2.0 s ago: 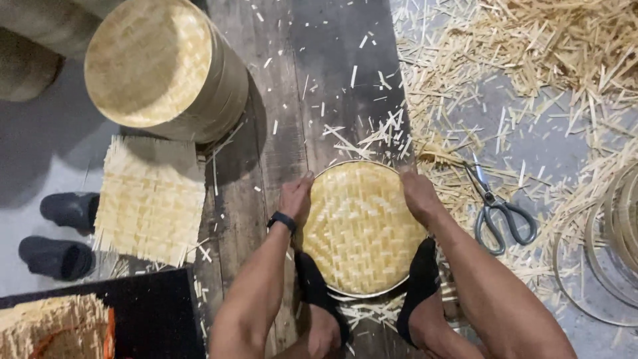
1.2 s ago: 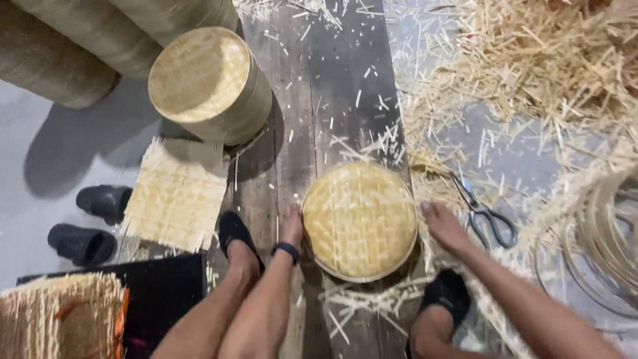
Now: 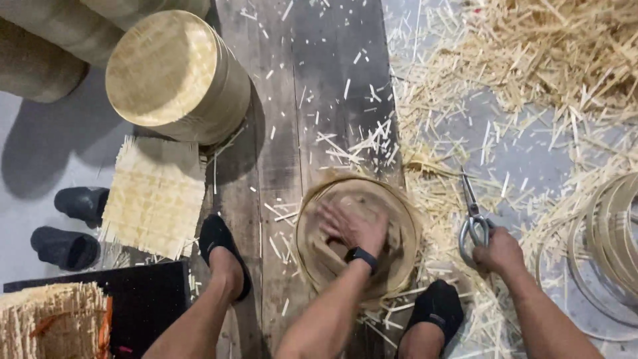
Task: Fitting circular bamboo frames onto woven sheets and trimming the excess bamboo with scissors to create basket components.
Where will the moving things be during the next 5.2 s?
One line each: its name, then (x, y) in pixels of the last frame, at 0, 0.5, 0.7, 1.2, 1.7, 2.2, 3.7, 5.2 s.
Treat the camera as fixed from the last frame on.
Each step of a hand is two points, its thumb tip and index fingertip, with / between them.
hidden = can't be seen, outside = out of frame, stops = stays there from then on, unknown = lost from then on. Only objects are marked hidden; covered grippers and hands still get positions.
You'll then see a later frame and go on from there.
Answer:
round woven bamboo tray with hoop on wooden mold: (359, 239) (354, 238) (353, 241) (356, 239) (358, 251) (348, 246) stops
large metal scissors: (474, 221) (432, 238) (433, 232) (439, 219) (422, 214) (408, 212) (422, 219) (418, 219)
left hand: (379, 212)/(326, 207) (390, 239)/(354, 203) (389, 243)/(354, 206) (387, 255)/(371, 211) (381, 277)/(385, 229) (396, 246)/(350, 224) (358, 283)/(365, 242) (372, 282)/(372, 229)
right hand: (478, 252)/(495, 239) (437, 254)/(454, 234) (438, 245)/(455, 239) (442, 229)/(455, 224) (426, 225)/(448, 214) (422, 223)/(433, 208) (433, 233)/(441, 228) (418, 227)/(434, 212)

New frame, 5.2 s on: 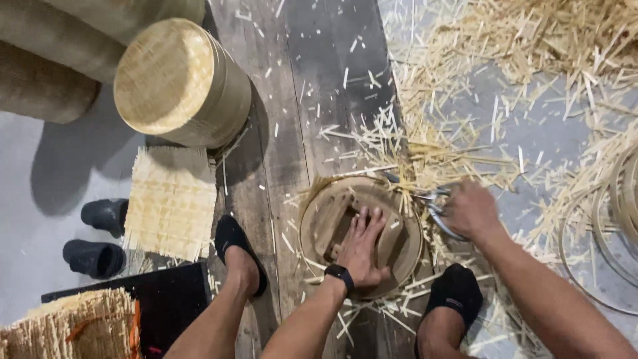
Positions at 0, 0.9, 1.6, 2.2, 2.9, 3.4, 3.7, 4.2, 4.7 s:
round woven bamboo tray with hoop on wooden mold: (360, 236) (360, 235) (360, 231) (362, 235) (366, 241) (364, 243) (365, 244) (375, 246) (367, 246)
large metal scissors: (431, 201) (422, 200) (438, 199) (430, 192) (421, 192) (515, 244) (510, 184) (503, 189) (503, 189)
left hand: (387, 268)/(382, 215) (403, 231)/(359, 210) (398, 270)/(372, 219) (381, 284)/(380, 230) (360, 293)/(385, 247) (374, 290)/(384, 248) (376, 289)/(383, 251) (399, 188)/(392, 188) (393, 190)/(382, 187)
right hand: (432, 210)/(449, 194) (426, 210)/(448, 197) (444, 211)/(460, 204) (438, 206)/(457, 189) (439, 199)/(445, 189) (496, 245)/(508, 246) (501, 191)/(515, 203) (436, 233)/(443, 230) (420, 241)/(425, 244)

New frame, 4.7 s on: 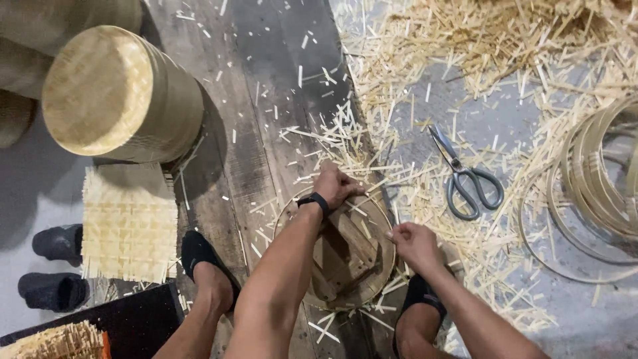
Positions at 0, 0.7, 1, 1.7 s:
round woven bamboo tray with hoop on wooden mold: (337, 247) (344, 219) (340, 214) (347, 214)
left hand: (358, 188)/(348, 185) (293, 244)/(292, 243) (323, 269)/(318, 270) (318, 259)/(299, 219)
right hand: (389, 236)/(394, 239) (401, 226)/(403, 228) (398, 224)/(400, 228) (392, 207)/(361, 192)

